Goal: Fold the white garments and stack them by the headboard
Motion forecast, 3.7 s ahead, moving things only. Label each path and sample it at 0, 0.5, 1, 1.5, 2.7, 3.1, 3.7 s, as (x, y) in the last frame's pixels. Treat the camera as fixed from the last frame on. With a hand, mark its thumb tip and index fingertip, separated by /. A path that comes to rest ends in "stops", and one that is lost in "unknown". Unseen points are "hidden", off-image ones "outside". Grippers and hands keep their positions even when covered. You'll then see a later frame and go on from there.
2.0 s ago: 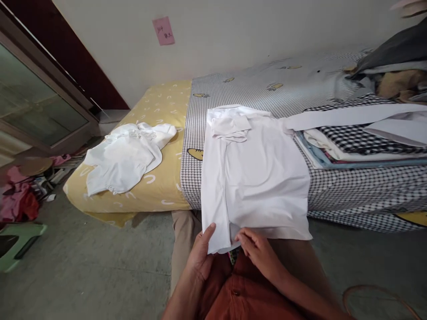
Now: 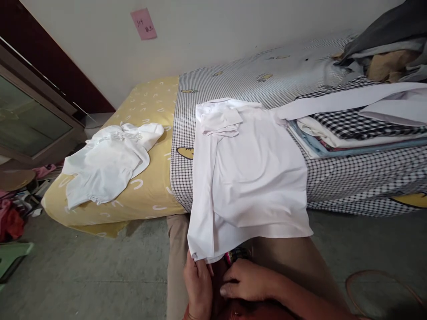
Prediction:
left hand: (201, 249)/(202, 260) (198, 253)/(200, 262) (199, 253)/(201, 260) (202, 253)/(203, 255) (211, 259)/(203, 250) (220, 269)/(218, 248) (211, 249)/(214, 252)
right hand: (221, 292)/(231, 302) (223, 253)/(219, 245) (218, 254)/(217, 260) (221, 234)/(214, 248) (221, 247)/(223, 253) (222, 244)/(222, 249) (214, 273)/(220, 279)

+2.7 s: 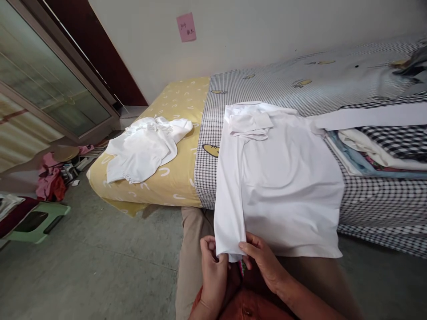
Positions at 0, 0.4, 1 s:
left hand: (226, 253)/(218, 243) (237, 262)/(235, 243) (229, 242)/(229, 247)
right hand: (238, 243)/(238, 249) (238, 241)/(236, 246) (227, 266)/(231, 274)

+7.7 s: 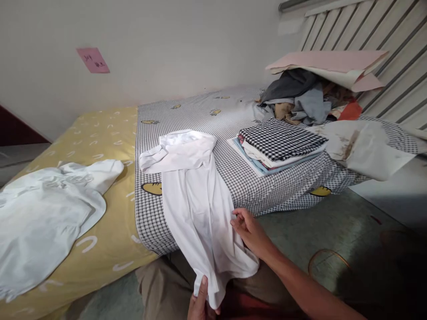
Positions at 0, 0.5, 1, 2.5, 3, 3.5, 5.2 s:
white long-sleeved shirt: (199, 204) (196, 203) (196, 201) (202, 206) (193, 194) (193, 194) hidden
right hand: (233, 221)/(233, 217) (265, 251)/(264, 253) (249, 262)/(239, 246) (297, 274)/(272, 249) (231, 162)/(225, 162) (226, 157)/(222, 158) (224, 158)/(220, 159)

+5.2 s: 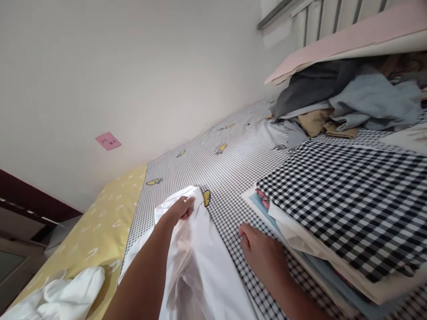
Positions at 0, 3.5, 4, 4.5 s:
white long-sleeved shirt: hidden outside (207, 295) (208, 297)
right hand: (248, 236)/(242, 238) (207, 272)/(209, 245) stops

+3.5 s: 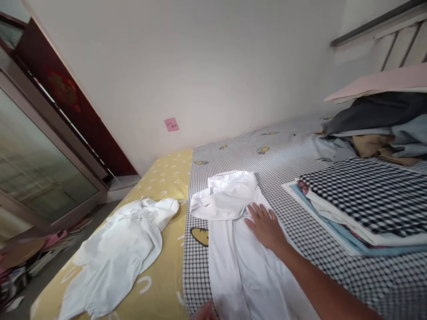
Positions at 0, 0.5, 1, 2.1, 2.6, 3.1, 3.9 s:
white long-sleeved shirt: (244, 249) (237, 241) (240, 239) (246, 249) (243, 246) (242, 249) (247, 243)

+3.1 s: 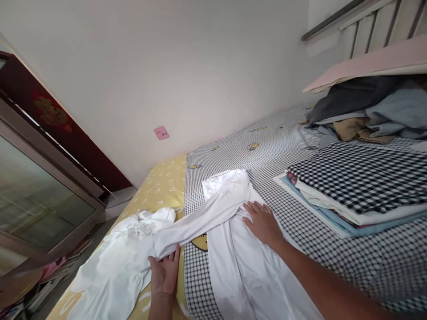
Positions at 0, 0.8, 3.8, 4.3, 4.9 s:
white long-sleeved shirt: (244, 249) (245, 243) (266, 270) stops
left hand: (147, 257)/(159, 242) (195, 171)/(203, 163) outside outside outside
right hand: (247, 216)/(244, 205) (245, 215)/(242, 203) (376, 316)/(366, 310) outside outside

